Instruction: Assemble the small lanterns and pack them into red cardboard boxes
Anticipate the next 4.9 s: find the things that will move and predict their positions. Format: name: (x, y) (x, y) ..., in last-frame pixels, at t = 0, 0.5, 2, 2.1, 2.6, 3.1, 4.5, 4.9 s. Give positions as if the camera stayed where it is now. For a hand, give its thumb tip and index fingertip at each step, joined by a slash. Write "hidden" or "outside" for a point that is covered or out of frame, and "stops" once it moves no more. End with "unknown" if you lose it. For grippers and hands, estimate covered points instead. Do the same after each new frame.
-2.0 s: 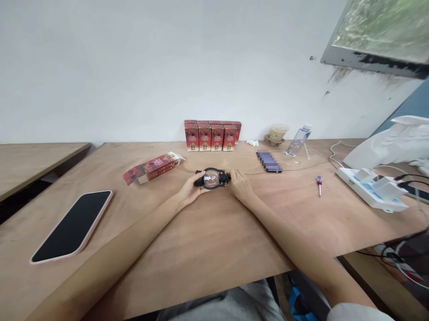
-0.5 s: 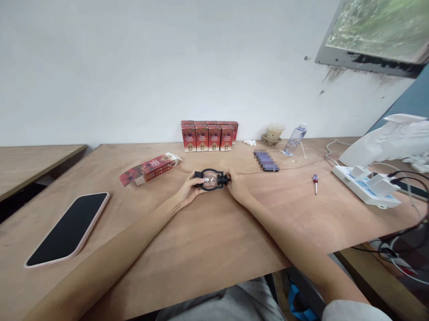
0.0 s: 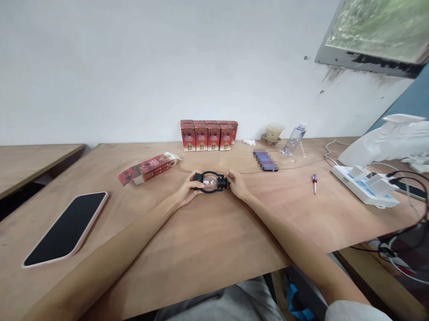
left hand: (204, 187)/(200, 179) (197, 177)/(205, 173) stops

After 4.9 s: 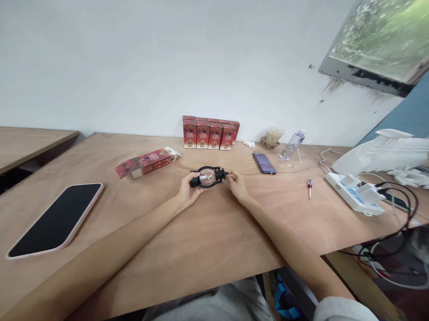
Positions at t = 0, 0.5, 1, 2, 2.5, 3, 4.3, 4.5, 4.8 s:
small black lantern: (208, 177) (208, 177) (210, 178) (217, 177) (232, 172) (235, 171) stops
red cardboard lantern box: (149, 162) (149, 162) (149, 162) (149, 162) (149, 162) (175, 162) (207, 167) stops
left hand: (200, 175)/(206, 171) (199, 175)/(205, 172) (209, 177)/(203, 175) (208, 175)/(212, 177) (196, 178)/(198, 168) (180, 172)/(185, 164) (199, 190)/(207, 183) (200, 189)/(207, 183) (206, 187)/(207, 181)
right hand: (225, 174)/(226, 178) (226, 173)/(226, 178) (232, 169)/(230, 172) (216, 181)/(215, 173) (226, 176)/(231, 167) (229, 176)/(245, 161) (223, 185)/(213, 178) (222, 185)/(210, 178) (220, 185)/(212, 184)

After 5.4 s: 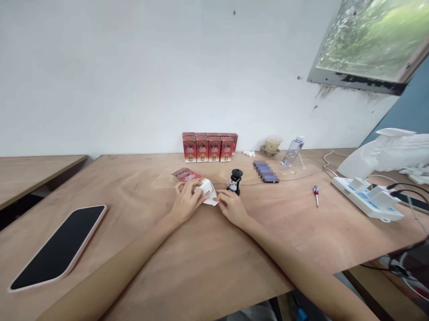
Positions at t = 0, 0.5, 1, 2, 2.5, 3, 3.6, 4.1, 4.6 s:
red cardboard lantern box: (194, 183) (196, 182) (204, 182) (206, 182) (205, 181) (205, 183) stops
left hand: (207, 195)/(201, 195) (203, 195)/(212, 191) (204, 196)/(207, 193) (208, 202)/(213, 196) (206, 198)/(210, 196) (208, 202)/(213, 197) (208, 199)/(212, 188) stops

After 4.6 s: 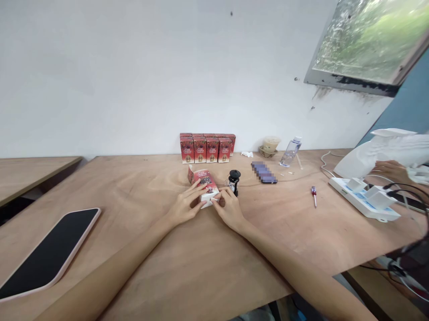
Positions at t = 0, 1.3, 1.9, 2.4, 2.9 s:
right hand: (214, 199)/(215, 202) (213, 201)/(214, 187) stops

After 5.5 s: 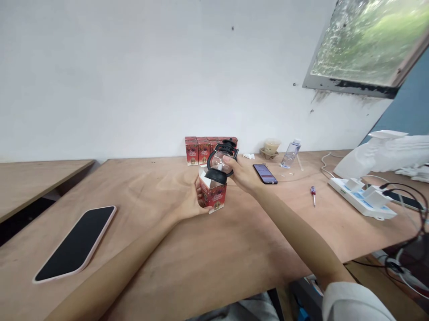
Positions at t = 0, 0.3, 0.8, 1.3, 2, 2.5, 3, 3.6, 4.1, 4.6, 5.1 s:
small black lantern: (221, 161) (224, 162) (227, 164) (220, 168) (210, 180) (216, 185) (217, 188) (220, 187) (219, 189) hidden hidden
red cardboard lantern box: hidden (213, 192) (214, 192) (215, 194) (212, 200) (217, 202) stops
right hand: (223, 155)/(217, 157) (227, 156)/(224, 155) (229, 160)/(229, 155) (219, 170)/(222, 156) (210, 187)/(213, 175) (219, 191)/(220, 186) (220, 183)/(217, 180) (221, 181)/(215, 173) (226, 182)/(215, 181) (223, 182)/(212, 182) (216, 207)/(210, 191)

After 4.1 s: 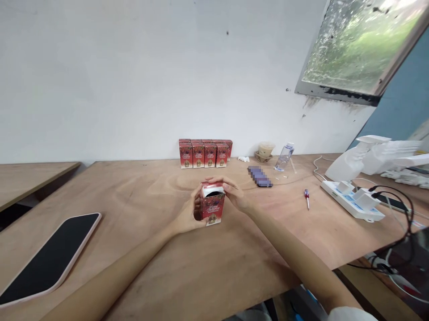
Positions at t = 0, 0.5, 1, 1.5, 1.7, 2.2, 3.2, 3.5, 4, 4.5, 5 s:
red cardboard lantern box: (212, 205) (211, 205) (211, 204) (229, 181) (237, 168) (232, 156) (226, 155) stops
red cardboard lantern box: (186, 155) (186, 155) (186, 155) (186, 155) (186, 155) (187, 152) (179, 153) (176, 151) (189, 163) (191, 178) (194, 199)
left hand: (210, 220)/(202, 185) (212, 219)/(198, 181) (211, 218)/(202, 184) (207, 214)/(209, 198) (195, 191)/(184, 176) (189, 166)/(179, 154) (184, 165)/(180, 159) (180, 163)/(174, 158) (181, 186)/(178, 171) (180, 188)/(168, 179) (185, 195)/(176, 189)
right hand: (221, 187)/(210, 185) (218, 187)/(206, 187) (210, 213)/(204, 196) (224, 185)/(237, 167) (231, 172)/(247, 157) (227, 160)/(235, 152) (217, 162)/(223, 155) (217, 160)/(230, 150) (196, 199)/(194, 194) (204, 190)/(199, 175) (206, 206)/(204, 189)

